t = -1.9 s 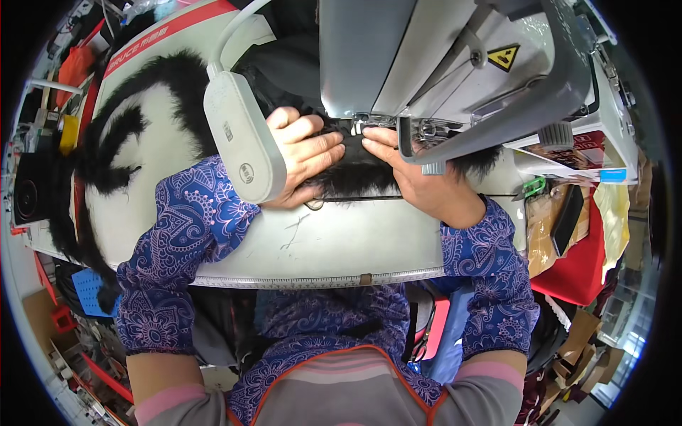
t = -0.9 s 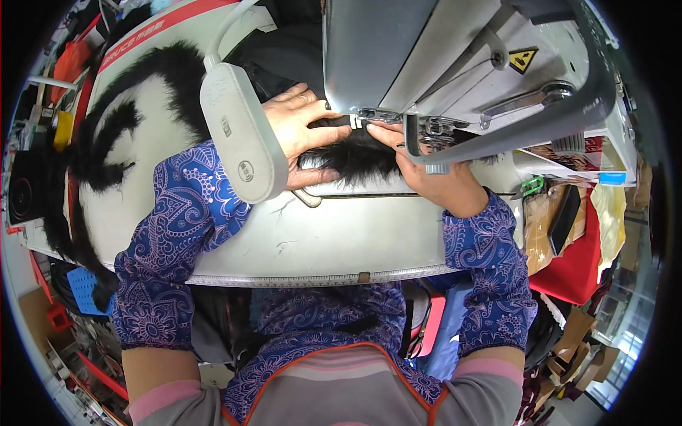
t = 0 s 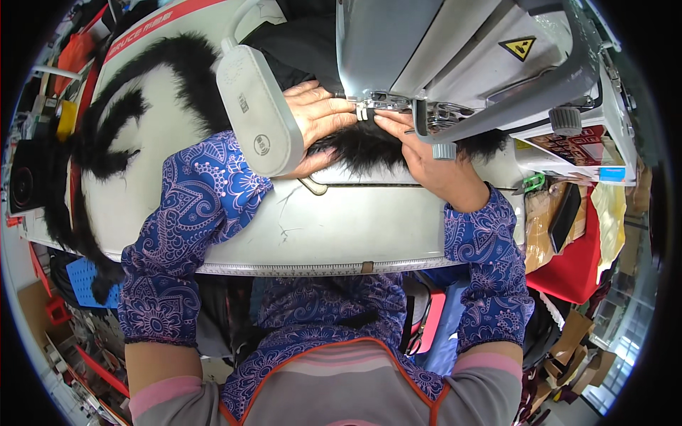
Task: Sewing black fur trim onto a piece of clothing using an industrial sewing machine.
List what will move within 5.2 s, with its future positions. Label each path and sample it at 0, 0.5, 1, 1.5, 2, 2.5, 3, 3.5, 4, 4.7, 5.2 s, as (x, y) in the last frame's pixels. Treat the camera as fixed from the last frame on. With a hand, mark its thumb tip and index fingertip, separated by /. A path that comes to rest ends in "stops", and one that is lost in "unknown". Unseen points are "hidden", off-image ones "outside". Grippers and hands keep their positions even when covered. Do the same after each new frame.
black garment: (313, 64) (315, 66) (318, 75) (322, 93) (320, 95) (318, 85) (316, 74) (312, 66) (313, 65) (326, 105) (324, 104)
long black fur trim strip: (186, 53) (187, 54) (192, 55) (189, 62) (190, 66) (190, 67) (189, 68) (187, 64) (189, 64) (183, 84) (181, 79)
left hand: (332, 153)/(353, 118) (332, 149)/(351, 120) (316, 168)/(350, 142) (313, 170)/(323, 156) (313, 181)/(346, 156) (324, 165)/(357, 137) (333, 157)/(353, 126) (329, 160)/(344, 120) (331, 160)/(347, 118) (306, 165)/(337, 145) (292, 152)/(307, 130)
right hand: (413, 144)/(383, 120) (412, 144)/(386, 123) (386, 166)/(369, 150) (389, 164)/(375, 148) (384, 167)/(353, 143) (394, 158)/(369, 136) (401, 144)/(369, 125) (399, 147)/(368, 130) (399, 139)/(371, 121) (404, 150)/(382, 137) (380, 164)/(359, 147)

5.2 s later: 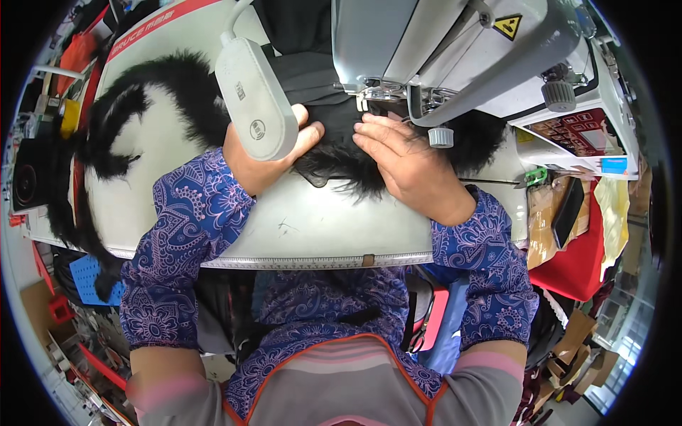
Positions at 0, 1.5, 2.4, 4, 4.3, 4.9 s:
black garment: (325, 98) (315, 68) (317, 63) (324, 89) (323, 91) (325, 111)
long black fur trim strip: (183, 75) (187, 74) (185, 73) (142, 94) (191, 59) (188, 66)
left hand: (293, 146)/(308, 124) (325, 153)/(348, 116) (316, 141)/(344, 104) (260, 87)/(259, 72) (255, 67)/(258, 40) (274, 178)/(289, 163)
right hand: (381, 157)/(360, 140) (408, 143)/(374, 121) (409, 132)/(379, 113) (381, 151)/(355, 138) stops

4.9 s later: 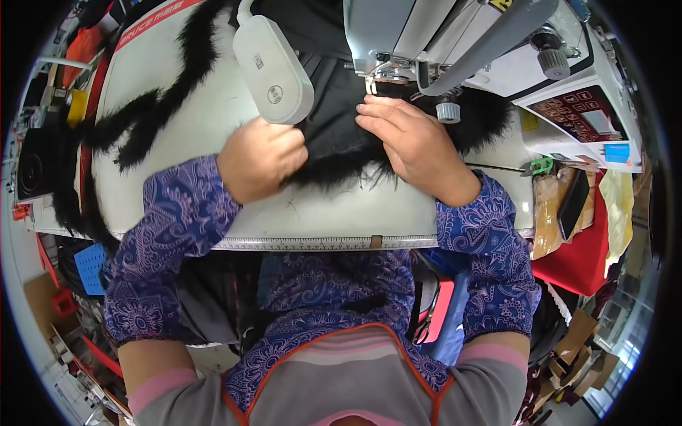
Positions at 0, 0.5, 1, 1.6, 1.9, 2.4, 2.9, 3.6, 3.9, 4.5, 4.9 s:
black garment: (334, 96) (339, 92) (341, 86) (343, 98) (340, 73) (346, 84) (345, 93) (359, 110) (365, 110) stops
left hand: (282, 162)/(297, 146) (303, 124)/(313, 104) (310, 82)/(318, 69) (299, 147)/(328, 131) (320, 124)/(345, 107) (320, 107)/(324, 96) (310, 103)/(326, 79) (318, 127)/(341, 111) (328, 112)/(349, 97) (322, 107)/(350, 94) (324, 101)/(347, 84)
right hand: (388, 135)/(365, 121) (394, 136)/(373, 123) (391, 138)/(368, 129) (395, 140)/(380, 123) (419, 137)/(400, 113) (394, 125)/(372, 113) (393, 127)/(373, 115) (400, 126)/(381, 114) (409, 116)/(383, 96) (407, 114)/(380, 91) (408, 110)/(382, 88)

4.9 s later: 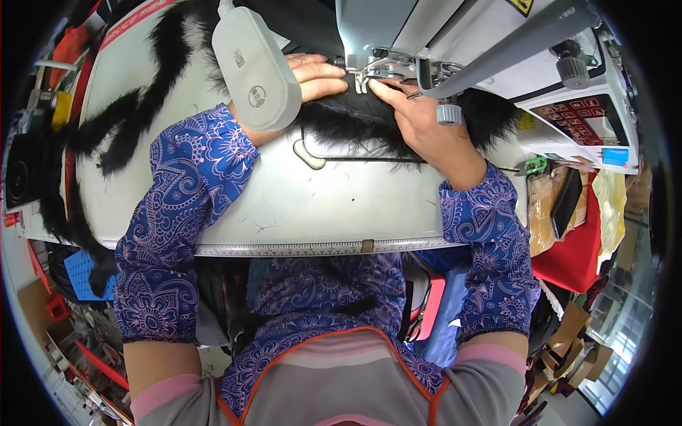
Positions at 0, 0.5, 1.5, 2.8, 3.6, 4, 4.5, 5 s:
left hand: (313, 99)/(337, 81) (313, 128)/(333, 113) (320, 107)/(347, 91) (298, 124)/(323, 107) (319, 135)/(352, 94) (319, 130)/(351, 93) (310, 148)/(336, 112) (309, 135)/(336, 114)
right hand: (401, 109)/(374, 86) (416, 124)/(399, 114) (413, 115)/(382, 96) (402, 120)/(391, 111) (407, 118)/(381, 100) (406, 117)/(381, 96) (407, 121)/(390, 106) (396, 127)/(363, 111)

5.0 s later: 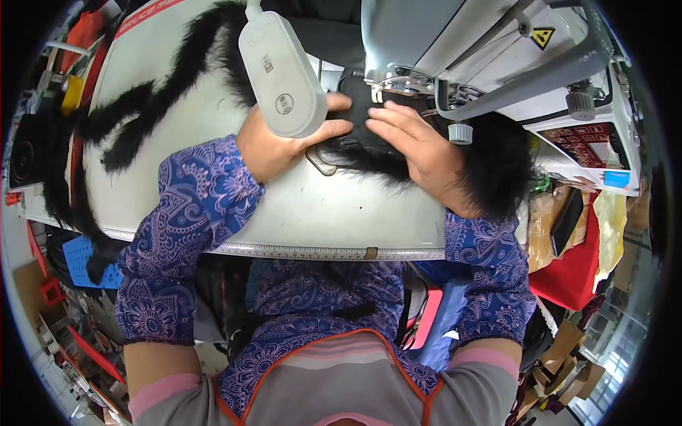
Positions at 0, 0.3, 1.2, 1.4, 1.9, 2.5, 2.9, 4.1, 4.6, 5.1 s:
black garment: (362, 112) (374, 124) (370, 117) (371, 115) (371, 116) (385, 116) (394, 118) stops
long black fur trim strip: (193, 55) (194, 52) (198, 46) (196, 47) (192, 50) (194, 51) (192, 53) (188, 55) (185, 61) (179, 69)
black-handled tailor scissors: (408, 331) (408, 331) (408, 331) (408, 331) (408, 331) (408, 331) (408, 331) (412, 333) (420, 353) (318, 297)
left hand: (319, 141)/(347, 122) (333, 135)/(361, 124) (324, 99)/(357, 95) (322, 104)/(357, 99) (317, 101)/(360, 97) (331, 103)/(360, 96) (300, 79)/(311, 71) (313, 79)/(317, 70) (306, 89)/(305, 72) (315, 93)/(318, 74)
right hand: (404, 139)/(374, 121) (422, 134)/(388, 116) (412, 130)/(379, 114) (404, 127)/(379, 104) (407, 123)/(379, 100) (426, 180)/(402, 154) (405, 330)/(411, 330) (395, 331)/(398, 336) (396, 356)/(408, 345) (362, 234)/(367, 256)

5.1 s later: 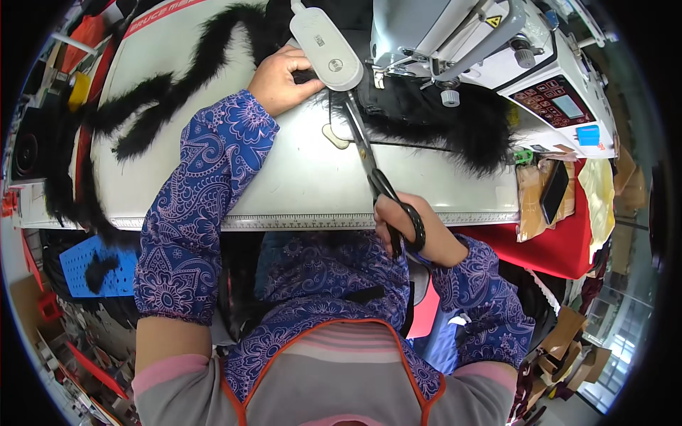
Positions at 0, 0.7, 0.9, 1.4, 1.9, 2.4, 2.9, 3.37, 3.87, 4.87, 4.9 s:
black garment: (394, 102) (394, 102) (394, 102) (392, 100) (379, 93) (367, 85) (365, 96) (362, 90) (362, 107) (378, 108) (378, 109)
long black fur trim strip: (210, 55) (215, 50) (157, 48) (154, 58) stops
black-handled tailor scissors: (376, 179) (391, 184) (418, 258) (418, 313) (422, 307) stops
left hand: (323, 86)/(325, 69) (280, 74)/(285, 59) (126, 60)/(113, 55) (333, 86)/(339, 72) (338, 85)/(343, 72) (353, 83)/(349, 71) (346, 98)/(355, 90) (344, 94)/(350, 76) (330, 103)/(354, 96) (342, 100)/(373, 93) (342, 100)/(373, 93)
right hand: (375, 199)/(378, 223) (378, 229)/(393, 228) (416, 297)/(434, 289) (407, 322)/(419, 321) (393, 137)/(376, 117) (371, 116)/(358, 103) (373, 112)/(371, 100) (372, 113)/(365, 98) (370, 121)/(364, 99) (386, 130)/(380, 98) (386, 130)/(381, 98)

